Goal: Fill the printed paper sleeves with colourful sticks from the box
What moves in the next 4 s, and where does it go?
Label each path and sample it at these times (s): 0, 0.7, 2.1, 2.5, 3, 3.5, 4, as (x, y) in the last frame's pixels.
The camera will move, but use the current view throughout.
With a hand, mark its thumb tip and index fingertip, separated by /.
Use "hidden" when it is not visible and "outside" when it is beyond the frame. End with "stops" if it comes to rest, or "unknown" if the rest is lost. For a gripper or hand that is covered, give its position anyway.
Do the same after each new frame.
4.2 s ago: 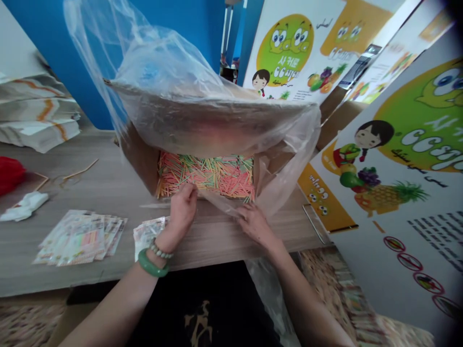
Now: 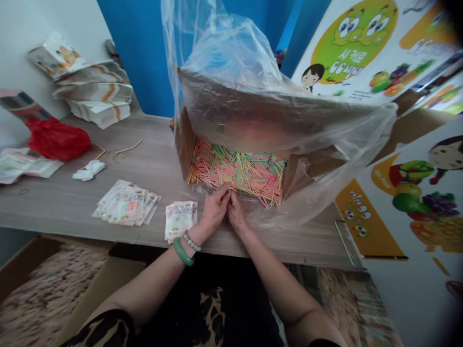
bunch of colourful sticks: (231, 190) hidden (229, 199) (232, 197) (218, 205) (223, 204) (236, 192)
printed paper sleeve: (181, 218) (181, 218) (184, 218) (179, 213) (179, 205) (208, 203) (216, 205)
left hand: (228, 195)/(233, 186) (225, 208)/(232, 197) (182, 213)/(175, 215) (175, 205)/(170, 206) (180, 204)/(181, 211) (211, 206)/(205, 212) (215, 211)/(206, 217)
right hand: (223, 198)/(222, 195) (226, 199)/(223, 199) (232, 196)/(228, 194) (230, 195)/(227, 191) (214, 206)/(210, 199) (220, 203)/(218, 203) (240, 177)/(237, 181)

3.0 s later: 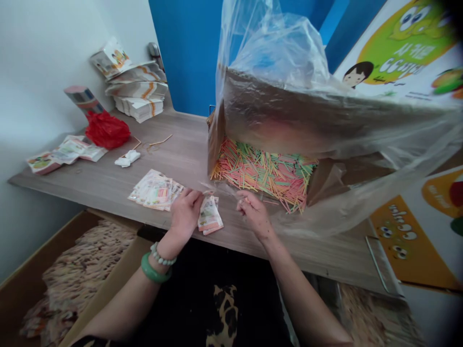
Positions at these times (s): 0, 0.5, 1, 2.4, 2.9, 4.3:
bunch of colourful sticks: (242, 201) (247, 201) (264, 190) (254, 185) hidden hidden
printed paper sleeve: (205, 196) (234, 198) (240, 201) (254, 186) (257, 180) (162, 190)
left hand: (206, 195)/(206, 202) (236, 201)/(229, 207) (239, 207)/(229, 211) (252, 185)/(255, 192) (262, 178)/(262, 181) (209, 206)/(207, 197)
right hand: (239, 201)/(234, 194) (245, 199)/(243, 199) (271, 176)/(266, 179) (260, 181)/(255, 176) (258, 187)/(259, 189) (224, 209)/(217, 211)

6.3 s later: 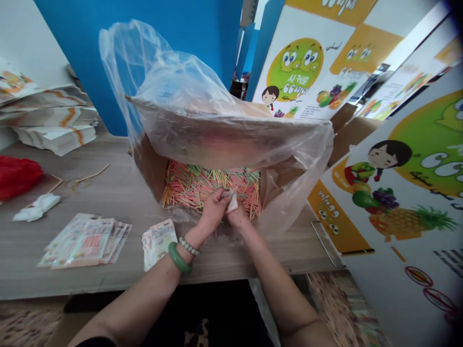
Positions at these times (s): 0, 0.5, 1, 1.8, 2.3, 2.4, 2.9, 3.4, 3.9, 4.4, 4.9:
bunch of colourful sticks: hidden (235, 208) (232, 210) (227, 214) (235, 212) (229, 212) (210, 219) (204, 225) hidden hidden hidden
printed paper sleeve: (231, 201) (219, 211) (236, 218) (205, 230) (209, 228) (208, 229) (207, 231) (205, 234) (222, 210) (168, 237) (117, 232)
left hand: (232, 198)/(228, 200) (222, 207)/(221, 204) (233, 215)/(237, 213) (212, 225)/(212, 222) (215, 227)/(214, 227) (213, 228)/(211, 231) (210, 235)/(201, 243) (211, 234)/(205, 243) (220, 204)/(223, 207) (161, 239)/(170, 237) (74, 232)/(66, 244)
right hand: (220, 201)/(216, 201) (227, 208)/(222, 207) unknown

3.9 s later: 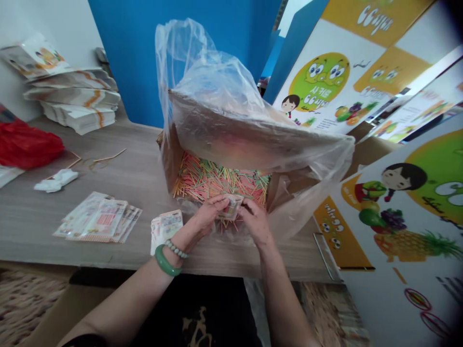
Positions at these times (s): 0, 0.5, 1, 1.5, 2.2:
printed paper sleeve: (231, 207) (176, 228) (122, 215) hidden hidden
pile of filled paper sleeves: (98, 219) (98, 219) (102, 220) (93, 228) (86, 224)
left hand: (232, 201)/(233, 205) (177, 225)/(184, 225) (88, 209)/(79, 219) (82, 235)/(92, 216) (75, 248)/(87, 217)
right hand: (238, 205)/(237, 203) (173, 237)/(171, 228) (115, 221)/(123, 223) (115, 228)/(126, 223) (89, 244)/(98, 215)

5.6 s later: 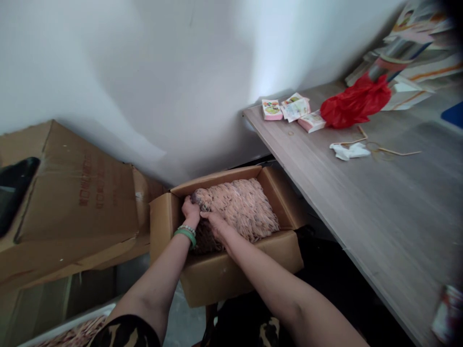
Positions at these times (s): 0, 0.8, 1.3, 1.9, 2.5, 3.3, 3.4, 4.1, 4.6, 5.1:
stack of empty printed sleeves: (450, 314) (450, 314) (447, 317) (452, 315) (451, 303) stops
printed paper sleeve: outside outside (462, 321) (460, 311) outside outside outside outside outside outside
right hand: (200, 215)/(201, 205) (252, 256)/(249, 253) outside outside outside outside outside outside outside outside

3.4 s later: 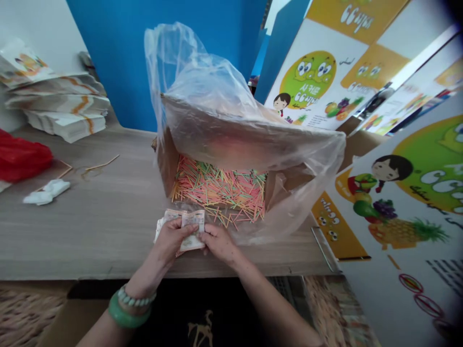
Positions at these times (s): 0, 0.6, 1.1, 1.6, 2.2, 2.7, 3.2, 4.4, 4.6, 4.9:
printed paper sleeve: (192, 230) (186, 238) (193, 257) (218, 251) (216, 267) (218, 267) (191, 272) (192, 276) (191, 277) (186, 283)
bunch of colourful sticks: hidden hidden (241, 195) (222, 225) (215, 243) (215, 246) (216, 249) (214, 261) (212, 261) (217, 254)
left hand: (199, 226)/(197, 226) (197, 234)/(194, 239) (203, 250)/(197, 256) (224, 249)/(228, 242) (211, 262)/(215, 267) (213, 265)/(225, 264) (200, 259)/(198, 249) unknown
right hand: (201, 231)/(201, 239) (229, 177)/(229, 175) (234, 195)/(234, 197) (219, 225)/(218, 228) (206, 245)/(204, 245) (206, 253)/(204, 250) (211, 248)/(208, 247) (209, 261)/(207, 262) (208, 261)/(204, 261) (212, 255)/(209, 255)

